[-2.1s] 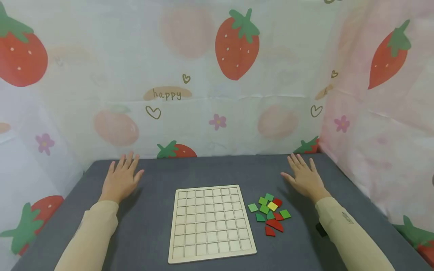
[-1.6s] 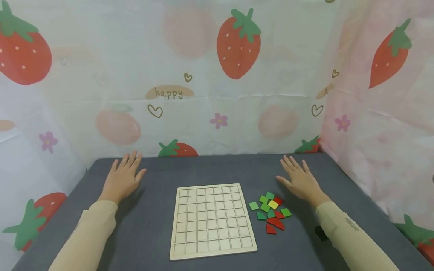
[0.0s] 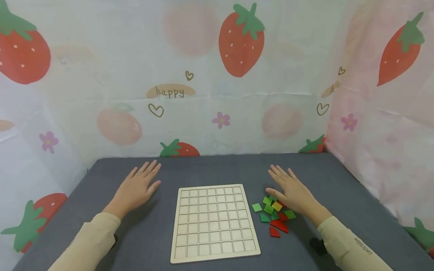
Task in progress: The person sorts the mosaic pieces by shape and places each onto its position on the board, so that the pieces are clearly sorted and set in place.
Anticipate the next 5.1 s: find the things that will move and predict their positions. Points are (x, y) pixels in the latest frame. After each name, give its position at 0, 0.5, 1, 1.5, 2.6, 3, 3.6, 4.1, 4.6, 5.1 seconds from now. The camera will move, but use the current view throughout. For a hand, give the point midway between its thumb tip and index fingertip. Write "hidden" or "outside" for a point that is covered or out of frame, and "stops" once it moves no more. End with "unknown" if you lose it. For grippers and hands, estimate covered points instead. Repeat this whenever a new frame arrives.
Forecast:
left hand: (161, 172) (168, 175) (172, 177) (172, 179) (173, 190) (173, 195) (178, 204) stops
right hand: (262, 178) (257, 180) (256, 181) (261, 177) (267, 182) (268, 185) (268, 190) (268, 192) stops

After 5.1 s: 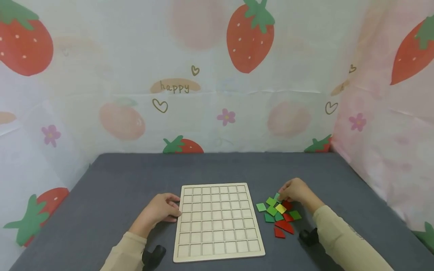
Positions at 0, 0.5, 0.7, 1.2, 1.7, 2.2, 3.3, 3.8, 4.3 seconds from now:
teal-green square tile: (277, 197) (270, 189) (260, 189) (240, 188) (226, 190) (210, 194) (191, 200) (189, 204) (187, 206)
right hand: (272, 193) (265, 184) (256, 184) (237, 182) (224, 184) (209, 187) (190, 194) (188, 196) (187, 198)

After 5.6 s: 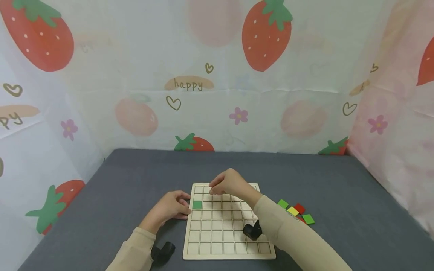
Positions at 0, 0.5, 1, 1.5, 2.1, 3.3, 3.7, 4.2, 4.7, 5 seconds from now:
lime-green square tile: (283, 203) (283, 203) (283, 203) (283, 203) (283, 203) (282, 205) (283, 206) (280, 200) (262, 197) (248, 195)
right hand: (207, 186) (233, 180) (257, 182) (271, 186) (275, 190) (277, 200) (278, 200) (275, 193) (257, 189) (244, 187)

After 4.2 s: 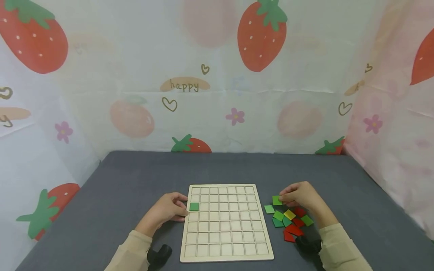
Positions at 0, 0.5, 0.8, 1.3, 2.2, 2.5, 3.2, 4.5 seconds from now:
lime-green square tile: (277, 200) (259, 197) (245, 196) (227, 196) (211, 201) (207, 204) (204, 206) (204, 206)
right hand: (272, 193) (255, 189) (242, 188) (225, 188) (210, 192) (207, 196) (205, 199) (205, 202)

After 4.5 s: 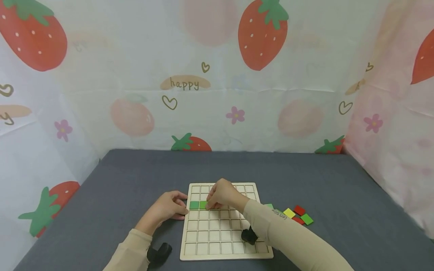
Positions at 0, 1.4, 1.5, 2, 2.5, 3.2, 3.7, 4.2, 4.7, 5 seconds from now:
pale green square tile: (269, 206) (269, 206) (269, 206) (269, 206) (269, 206) (269, 207) (269, 206) (257, 200) (239, 200) (233, 200)
right hand: (205, 200) (254, 192) (257, 193) (263, 195) (265, 200) (265, 203) (265, 200) (253, 192) (238, 193) (232, 193)

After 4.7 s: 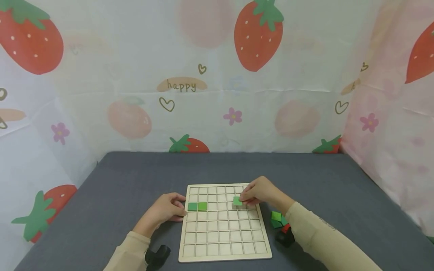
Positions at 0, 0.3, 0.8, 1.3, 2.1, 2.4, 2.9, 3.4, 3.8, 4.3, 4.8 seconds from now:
pale green square tile: (237, 201) (231, 201) (222, 202) (215, 205) stops
right hand: (236, 194) (230, 193) (221, 195) (215, 197) (212, 198) (212, 199) (213, 199) (232, 195) (249, 195) (272, 193) (286, 194)

